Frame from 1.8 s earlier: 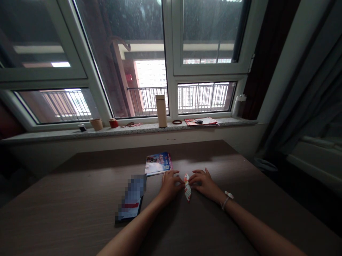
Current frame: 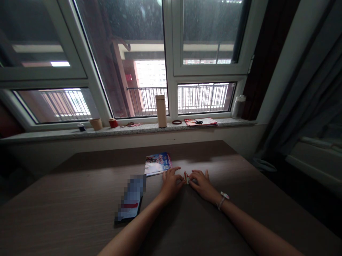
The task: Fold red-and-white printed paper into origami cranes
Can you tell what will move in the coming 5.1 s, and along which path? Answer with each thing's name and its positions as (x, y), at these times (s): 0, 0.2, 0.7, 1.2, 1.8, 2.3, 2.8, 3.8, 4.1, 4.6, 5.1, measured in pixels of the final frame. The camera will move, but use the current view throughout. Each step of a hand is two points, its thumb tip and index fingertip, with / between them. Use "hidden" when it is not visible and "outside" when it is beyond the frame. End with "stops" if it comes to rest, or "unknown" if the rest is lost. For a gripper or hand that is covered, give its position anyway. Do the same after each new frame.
left hand: (183, 182)/(184, 182) (184, 181)/(184, 181) (183, 181)/(183, 182) (184, 182)/(183, 181) (183, 181)/(183, 177) (184, 181)/(183, 181) (185, 182)/(183, 181) (185, 182)/(183, 181) (185, 183)/(181, 176) (184, 182)/(184, 182) (186, 181)/(183, 178)
right hand: (190, 182)/(188, 183) (190, 181)/(189, 182) (189, 182)/(189, 182) (189, 181)/(189, 183) (189, 181)/(189, 181) (190, 181)/(188, 181) (189, 180)/(187, 181) (187, 182)/(189, 177) (187, 183)/(187, 176) stops

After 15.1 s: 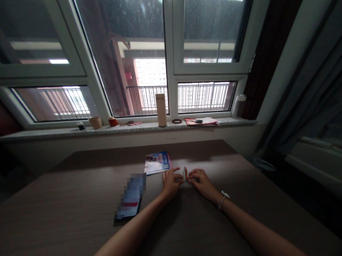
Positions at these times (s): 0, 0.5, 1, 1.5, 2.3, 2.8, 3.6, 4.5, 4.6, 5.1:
right hand: (188, 180)/(188, 181) (190, 178)/(189, 179) (189, 179)/(189, 179) (191, 176)/(189, 171) (191, 175)/(190, 175) (190, 178)/(189, 176) (190, 177)/(189, 177) (189, 177)/(193, 173) stops

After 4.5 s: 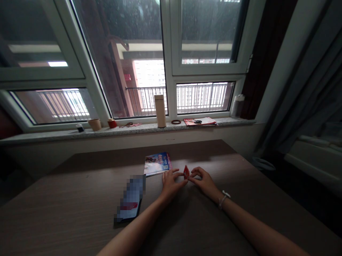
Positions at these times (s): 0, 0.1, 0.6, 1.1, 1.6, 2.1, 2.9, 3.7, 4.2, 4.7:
red-and-white folded origami paper: (186, 174) (186, 174) (186, 175) (186, 175) (187, 176) (187, 175) (187, 175) (189, 177) (189, 181) (186, 174)
left hand: (186, 181)/(184, 176) (186, 181)/(184, 176) (185, 180)/(185, 178) (185, 180)/(184, 180) (186, 181)/(186, 181) (186, 181)/(185, 178) (186, 183)/(186, 182) (187, 185)/(186, 184) (188, 188)/(186, 186) (185, 180)/(184, 181)
right hand: (189, 178)/(192, 174) (189, 178)/(192, 173) (189, 179)/(191, 173) (188, 181)/(188, 174) (188, 181)/(188, 179) (189, 179)/(189, 178) (189, 179)/(189, 179) (189, 177)/(190, 178) (190, 175)/(190, 178) (189, 177)/(188, 169)

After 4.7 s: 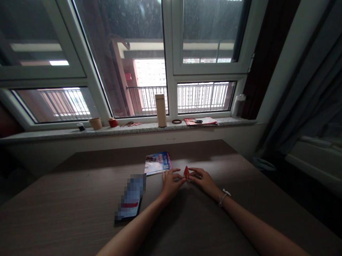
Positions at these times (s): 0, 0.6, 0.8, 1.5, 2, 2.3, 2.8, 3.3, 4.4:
red-and-white folded origami paper: (186, 174) (186, 179) (186, 179) (186, 179) (187, 179) (187, 179) (186, 180) stops
left hand: (185, 179)/(184, 180) (184, 181)/(183, 176) (184, 182)/(183, 177) (185, 181)/(184, 176) (185, 181)/(185, 178) (184, 182)/(185, 179) (186, 184)/(185, 182) (185, 186)/(186, 184) (186, 187)/(185, 185)
right hand: (190, 177)/(189, 169) (189, 181)/(187, 174) (188, 181)/(187, 174) (189, 181)/(188, 177) (188, 182)/(188, 177) (189, 181)/(188, 177) (190, 181)/(189, 183) (192, 181)/(188, 183) (193, 182)/(189, 184)

